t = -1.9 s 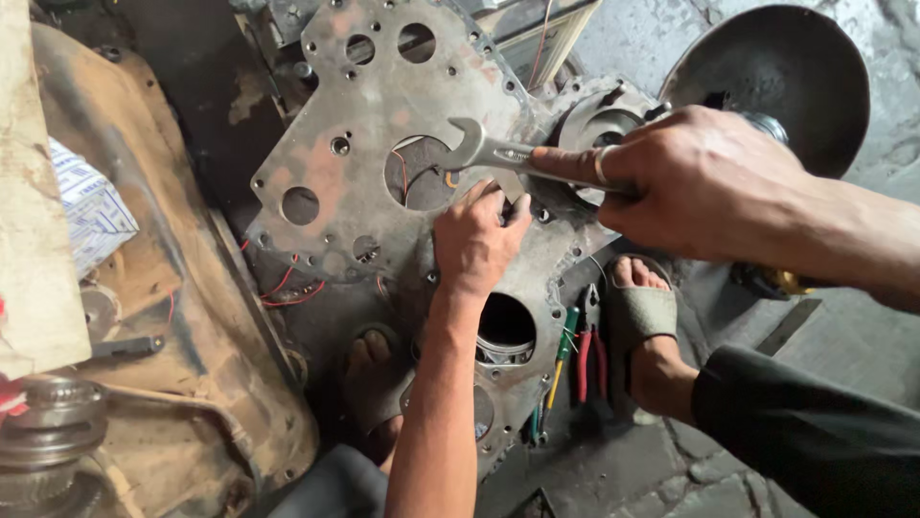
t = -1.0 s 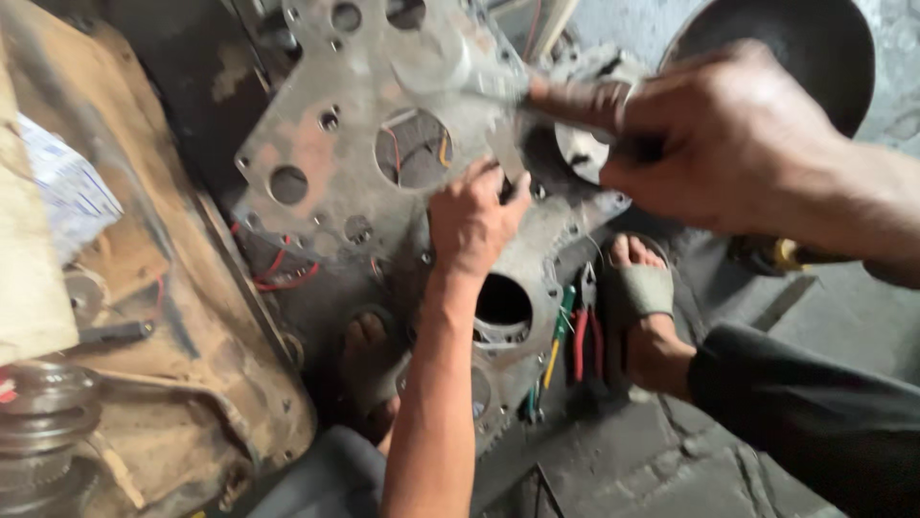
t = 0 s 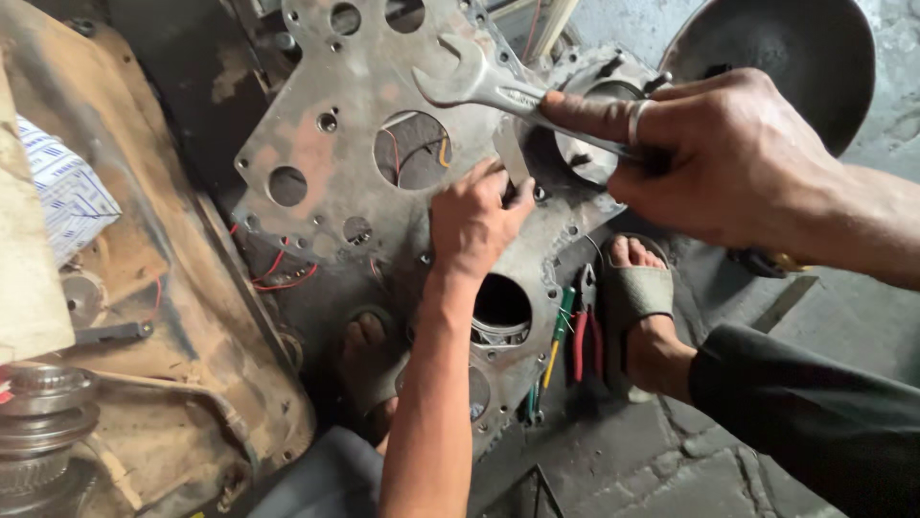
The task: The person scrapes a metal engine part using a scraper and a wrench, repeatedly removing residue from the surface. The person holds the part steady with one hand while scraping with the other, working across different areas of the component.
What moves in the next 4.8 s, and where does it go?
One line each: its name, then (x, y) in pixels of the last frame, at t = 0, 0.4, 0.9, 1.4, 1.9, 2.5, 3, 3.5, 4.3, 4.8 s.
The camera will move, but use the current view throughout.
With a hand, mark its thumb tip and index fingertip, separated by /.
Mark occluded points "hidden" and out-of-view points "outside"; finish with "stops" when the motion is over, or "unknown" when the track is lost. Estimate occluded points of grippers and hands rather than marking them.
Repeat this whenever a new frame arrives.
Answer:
silver open-end wrench: (543, 108) (542, 153) (537, 155) (543, 156) (528, 89) (527, 141) (530, 121) (526, 63) (560, 56) (553, 70)
flat metal scraper blade: (512, 163) (515, 187) (516, 187) (521, 189) (498, 154) (499, 173) (497, 160) (492, 137) (511, 119) (520, 128)
left hand: (531, 192)/(509, 193) (533, 195)/(511, 192) (533, 196)/(511, 194) (535, 200)/(514, 198) (521, 179)/(505, 183) (517, 180)/(504, 182) (518, 177)/(499, 181) (516, 174)/(494, 184) (516, 152)/(512, 129) (522, 159)/(509, 138)
right hand: (619, 188)/(593, 156) (624, 189)/(575, 137) (627, 192)/(582, 165) (620, 183)/(638, 173) (617, 156)/(629, 152) (608, 187)/(550, 131) (606, 169)/(572, 135) (594, 158)/(521, 85) (639, 123)/(631, 105) (631, 133)/(577, 73)

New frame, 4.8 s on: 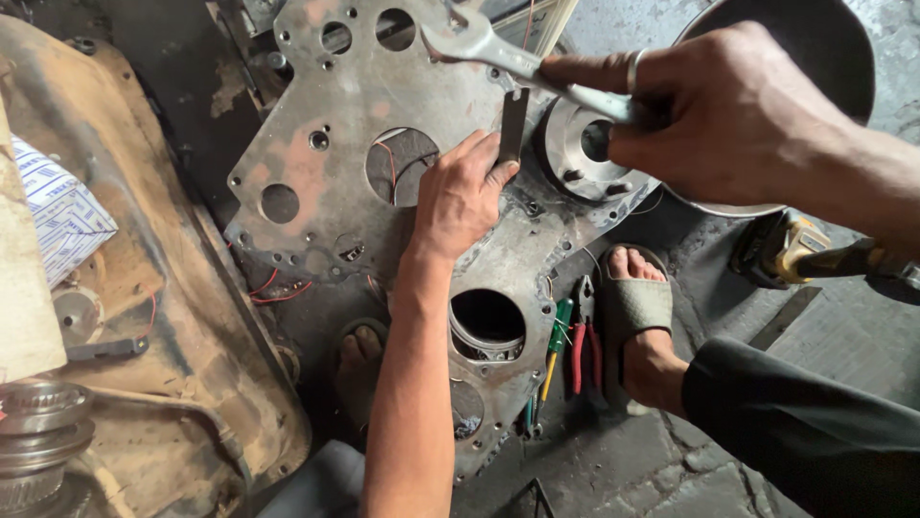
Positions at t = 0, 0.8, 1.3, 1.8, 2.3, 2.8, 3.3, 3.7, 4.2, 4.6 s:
silver open-end wrench: (542, 73) (527, 111) (536, 103) (517, 60) (489, 96) (490, 105) (503, 105) (505, 124) (513, 121) (511, 135)
flat metal scraper blade: (512, 131) (503, 142) (504, 139) (480, 141) (491, 148) (504, 149) (507, 152) (506, 157) (511, 158) (517, 170)
left hand: (514, 162)/(501, 141) (510, 161)/(495, 135) (511, 158)/(497, 141) (502, 165)/(485, 177) (513, 173)/(494, 182) (520, 172)/(506, 175) (525, 172)/(510, 174) (528, 176)/(506, 181) (527, 185)/(508, 188) (533, 183)/(512, 182)
right hand: (623, 137)/(567, 77) (597, 150)/(605, 138) (616, 154)/(579, 102) (598, 139)/(549, 95) (580, 161)/(511, 110) (566, 167)/(502, 109) (572, 159)/(511, 92) (585, 185)/(517, 121) (583, 202)/(536, 149) (575, 183)/(515, 109)

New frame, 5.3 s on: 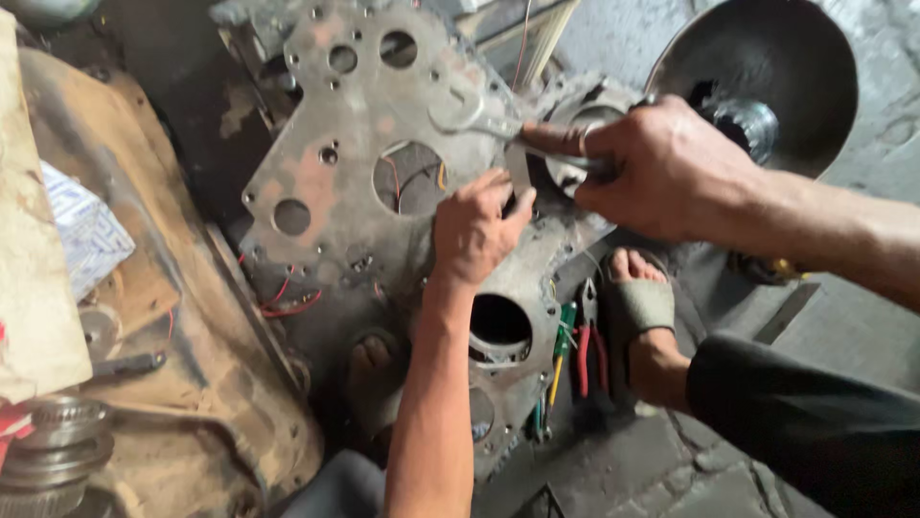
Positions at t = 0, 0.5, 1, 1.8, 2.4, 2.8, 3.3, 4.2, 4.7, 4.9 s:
silver open-end wrench: (522, 135) (517, 142) (516, 138) (518, 141) (514, 141) (511, 98) (519, 95) (515, 124) (499, 98) (498, 136)
flat metal scraper blade: (517, 173) (517, 178) (511, 172) (519, 175) (517, 180) (508, 159) (490, 161) (489, 169) (484, 154) (488, 169)
left hand: (533, 187)/(517, 183) (531, 188)/(510, 189) (524, 191)/(514, 185) (528, 191)/(513, 184) (531, 189)/(520, 179) (526, 190)/(505, 192) (506, 185)/(497, 189) stops
right hand: (582, 176)/(522, 115) (587, 183)/(537, 124) (589, 179)/(527, 119) (581, 186)/(552, 142) (580, 181)/(587, 164) (600, 164)/(565, 125) (597, 171)/(618, 180) (598, 194)/(536, 148) (574, 183)/(526, 139) (577, 181)/(520, 128)

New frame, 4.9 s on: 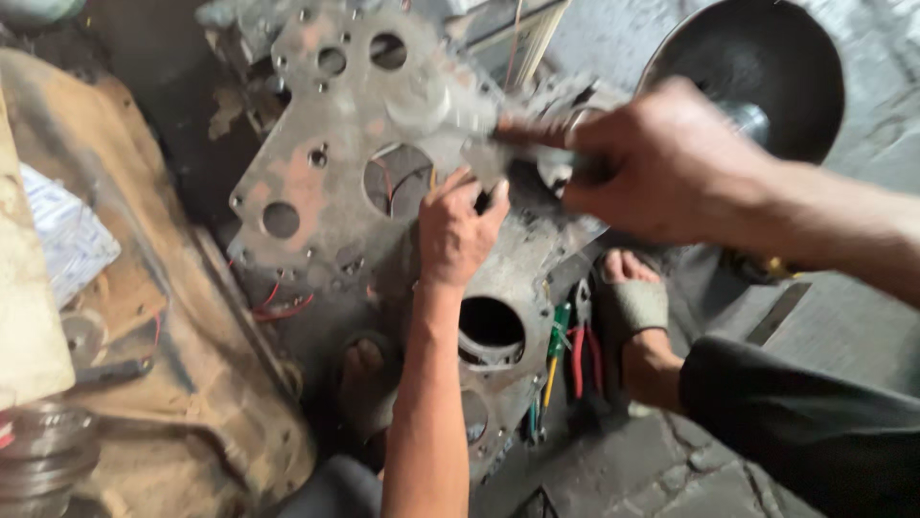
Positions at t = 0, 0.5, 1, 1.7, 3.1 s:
silver open-end wrench: (496, 132) (510, 144) (509, 147) (504, 90) (501, 127)
flat metal scraper blade: (484, 167) (494, 176) (496, 177) (496, 158) (498, 185)
left hand: (504, 181)/(495, 184) (513, 180)/(503, 184) (513, 186)/(503, 186) (515, 191)/(502, 197) (515, 205)/(494, 203)
right hand: (576, 179)/(518, 124) (580, 185)/(514, 118) (589, 190)/(555, 143) (574, 167)/(565, 137) (573, 192)/(525, 138)

